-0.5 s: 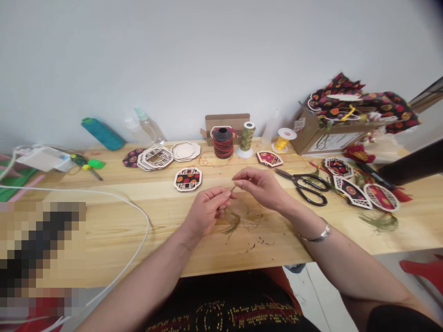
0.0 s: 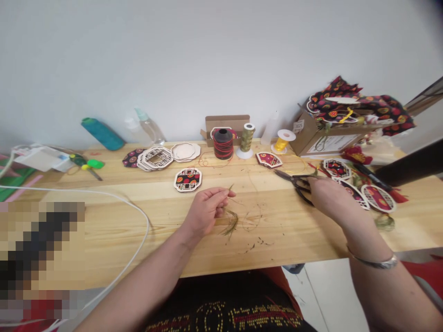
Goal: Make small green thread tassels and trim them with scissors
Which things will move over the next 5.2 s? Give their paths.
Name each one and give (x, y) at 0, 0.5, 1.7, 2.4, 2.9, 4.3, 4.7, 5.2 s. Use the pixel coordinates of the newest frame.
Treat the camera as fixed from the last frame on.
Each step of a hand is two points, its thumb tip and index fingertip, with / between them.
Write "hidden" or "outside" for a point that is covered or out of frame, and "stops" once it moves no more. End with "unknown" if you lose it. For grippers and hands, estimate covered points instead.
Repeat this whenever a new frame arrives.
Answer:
green thread tassel: (230, 211) (229, 210) (223, 206) (225, 207) (225, 207) (218, 206) stops
black scissors: (299, 184) (303, 185) (252, 200) (253, 197) (252, 196) (252, 197) (262, 191) (290, 184)
left hand: (231, 191)/(234, 195) (228, 188)/(230, 194) (221, 182)/(224, 189) (224, 189)/(230, 195) (224, 188)/(229, 194) (220, 183)/(224, 186) (219, 181)/(220, 186) (219, 180)/(219, 186)
right hand: (312, 188)/(309, 188) (308, 191)/(310, 187) (256, 181)/(245, 221) (252, 191)/(249, 215) (248, 193)/(253, 212) (254, 197)/(255, 215) (257, 199)/(262, 206) (286, 189)/(298, 189)

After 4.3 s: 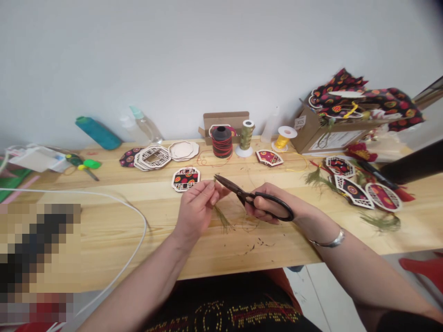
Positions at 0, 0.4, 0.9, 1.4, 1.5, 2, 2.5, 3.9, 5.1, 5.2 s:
green thread tassel: (216, 207) (216, 208) (217, 210) (218, 211) (218, 213) (220, 213) (222, 214) (223, 214) (227, 212) (230, 206)
black scissors: (251, 198) (261, 191) (291, 183) (295, 183) stops
left hand: (217, 183)/(221, 186) (216, 181)/(217, 186) (217, 180)/(217, 186) (220, 182)/(220, 188) (219, 181)/(221, 189) (224, 184)/(227, 192) (228, 187)/(232, 193) (229, 190)/(234, 196) (235, 194)/(239, 203) (236, 196)/(241, 205)
right hand: (252, 199)/(255, 216) (256, 199)/(262, 206) (286, 188)/(299, 187) (242, 185)/(240, 185) (227, 194)/(225, 187) (225, 211)/(225, 211) (226, 201)/(227, 198) (237, 175)/(231, 185) (237, 181)/(240, 185) (240, 178)/(242, 184)

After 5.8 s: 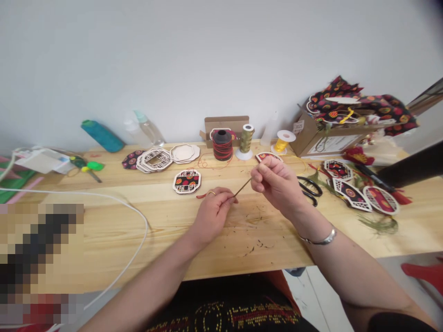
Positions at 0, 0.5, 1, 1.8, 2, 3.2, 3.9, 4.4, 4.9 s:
green thread tassel: (239, 191) (251, 181) (229, 204) (227, 213) (229, 215) (233, 227) (234, 225) stops
left hand: (232, 198)/(239, 204) (239, 200)/(246, 205) (232, 194)/(233, 204) (231, 193)/(234, 194) (233, 195)/(236, 197) (242, 204)/(236, 215) (237, 202)/(244, 205) (237, 200)/(240, 204) (234, 195)/(237, 200)
right hand: (259, 167)/(264, 171) (260, 164)/(266, 168) (233, 209)/(233, 214) (230, 248)/(230, 255) (231, 250)/(230, 260) (236, 206)/(228, 198) (233, 199)/(239, 203) (235, 194)/(239, 197) (242, 181)/(235, 171)

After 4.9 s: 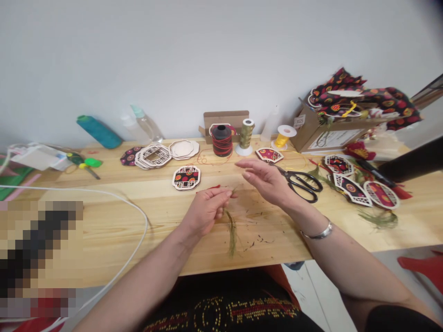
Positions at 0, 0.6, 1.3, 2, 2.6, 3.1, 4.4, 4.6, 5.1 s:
green thread tassel: (230, 219) (231, 220) (229, 218) (228, 218) (228, 215) (227, 214) (230, 215) (229, 215) (225, 210)
black scissors: (294, 180) (294, 180) (294, 180) (294, 181) (280, 213) (259, 218) (254, 208) (254, 208) (283, 195)
left hand: (234, 191)/(237, 196) (235, 192)/(239, 196) (231, 189)/(234, 194) (230, 188)/(233, 193) (228, 187)/(231, 192) (226, 186)/(230, 191) (231, 190)/(235, 196) (231, 190)/(235, 195) (221, 182)/(223, 186)
right hand: (242, 176)/(235, 167) (236, 188)/(237, 194) (278, 170)/(277, 171) (303, 184)/(300, 180) (277, 216)/(262, 215) (256, 211)/(250, 232) (250, 203)/(253, 223) (252, 203)/(251, 222) unknown

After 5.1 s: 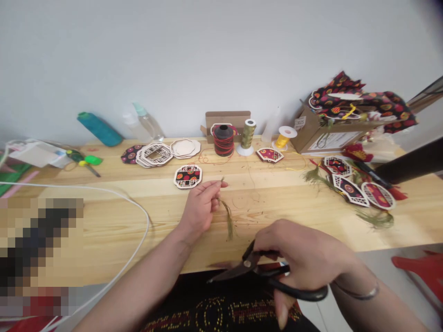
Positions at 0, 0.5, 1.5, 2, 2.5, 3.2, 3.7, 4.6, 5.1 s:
black scissors: (285, 195) (301, 188) (305, 186) stops
left hand: (223, 181)/(226, 185) (225, 182)/(227, 186) (225, 181)/(228, 185) (227, 182)/(232, 186) (228, 183)/(233, 186) (231, 184)/(233, 187) (231, 184)/(231, 188) (238, 194)/(242, 199) (242, 197)/(243, 202)

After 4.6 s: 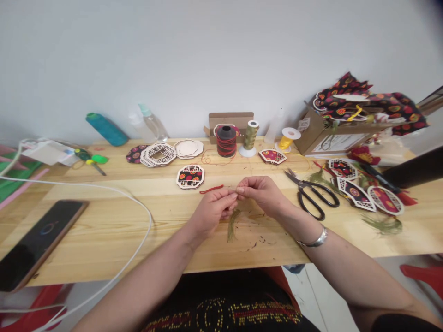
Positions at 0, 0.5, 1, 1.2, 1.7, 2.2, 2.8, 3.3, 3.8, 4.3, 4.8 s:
green thread tassel: (233, 214) (234, 214) (235, 205) (242, 191) (246, 188) (237, 188) (231, 208) (231, 212) (235, 213) stops
left hand: (239, 195)/(244, 200) (244, 198)/(245, 203) (243, 199)/(248, 204) (242, 198)/(246, 201) (242, 193)/(254, 205) (237, 192)/(240, 198) (236, 189)/(238, 192) (236, 191)/(238, 192) (235, 188)/(235, 190) (239, 192)/(234, 199) (240, 195)/(238, 198)
right hand: (235, 189)/(239, 194) (238, 185)/(243, 188) (251, 174)/(254, 180) (260, 166)/(263, 172) (254, 175)/(258, 180) (233, 219)/(232, 226) (230, 240)/(229, 248) (231, 248)/(228, 258) (238, 207)/(241, 219) (234, 201)/(227, 196) (236, 197)/(231, 190)

